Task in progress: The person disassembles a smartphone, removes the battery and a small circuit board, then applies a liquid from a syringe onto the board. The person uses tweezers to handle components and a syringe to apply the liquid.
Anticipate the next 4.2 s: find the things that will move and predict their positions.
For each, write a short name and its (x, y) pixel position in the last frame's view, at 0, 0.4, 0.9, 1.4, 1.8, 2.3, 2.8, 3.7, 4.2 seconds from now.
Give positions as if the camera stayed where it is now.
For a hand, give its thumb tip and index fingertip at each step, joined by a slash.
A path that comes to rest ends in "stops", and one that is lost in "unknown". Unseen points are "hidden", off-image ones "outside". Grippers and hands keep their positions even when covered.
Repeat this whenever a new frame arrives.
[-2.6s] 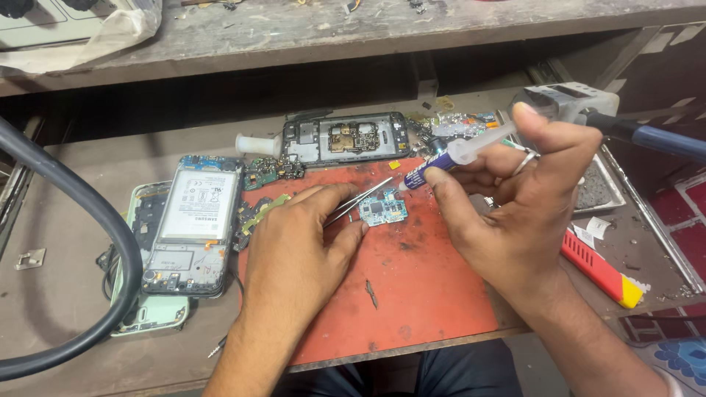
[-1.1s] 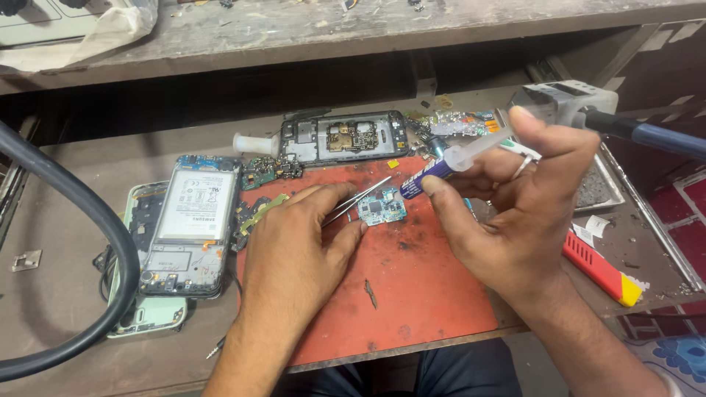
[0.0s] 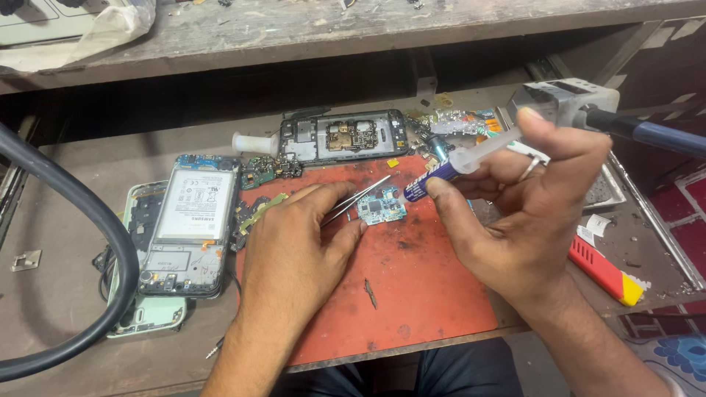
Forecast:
flux syringe with purple label: (458, 163) (481, 154) (518, 141) (542, 134) (546, 134) (543, 133) (538, 136) (529, 138) (528, 136)
straight metal tweezers: (352, 201) (353, 200) (357, 204) (343, 171) (347, 174) (314, 167) (357, 168) (343, 187) (343, 170)
small blue circuit board: (381, 206) (381, 206) (378, 207) (364, 179) (365, 180) (355, 184) (350, 178) (361, 200) (367, 197)
left hand: (358, 228)/(350, 188) (357, 228)/(349, 192) (359, 228)/(352, 191) (337, 191)/(330, 173) (342, 192)/(334, 171) (319, 184)/(304, 162) (323, 191)/(331, 161) (340, 215)/(328, 185) (348, 197)/(337, 164)
right hand: (441, 182)/(519, 126) (456, 172)/(551, 115) (491, 158)/(599, 123) (514, 156)/(634, 122) (513, 161)/(636, 118) (511, 161)/(636, 118) (507, 152)/(632, 117) (499, 154)/(616, 114) (499, 149)/(613, 107)

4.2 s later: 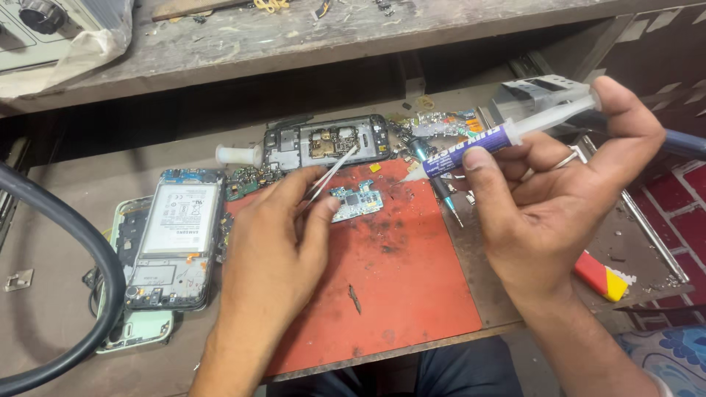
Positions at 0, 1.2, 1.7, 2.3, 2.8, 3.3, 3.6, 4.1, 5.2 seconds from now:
flux syringe with purple label: (502, 136) (444, 136) (472, 161) hidden hidden hidden hidden hidden hidden
straight metal tweezers: (329, 176) (361, 186) (445, 147) (539, 89) (534, 89) (544, 91) stops
blue-handled soldering iron: (681, 142) (681, 142) (652, 140) outside (659, 170) (664, 183) (658, 186) (647, 188) (647, 189)
left hand: (334, 203)/(322, 171) (351, 212)/(352, 183) (440, 160)/(432, 143) (520, 109)/(525, 87) (518, 109)/(518, 90) (520, 108)/(525, 91) (516, 111)/(526, 99) stops
right hand: (480, 148)/(586, 103) (454, 143)/(474, 104) (575, 157)/(619, 145) (695, 169)/(693, 171) (578, 154)/(586, 148) (594, 155)/(593, 161) (595, 153)/(588, 166) (584, 163)/(581, 151) (593, 151)/(590, 148)

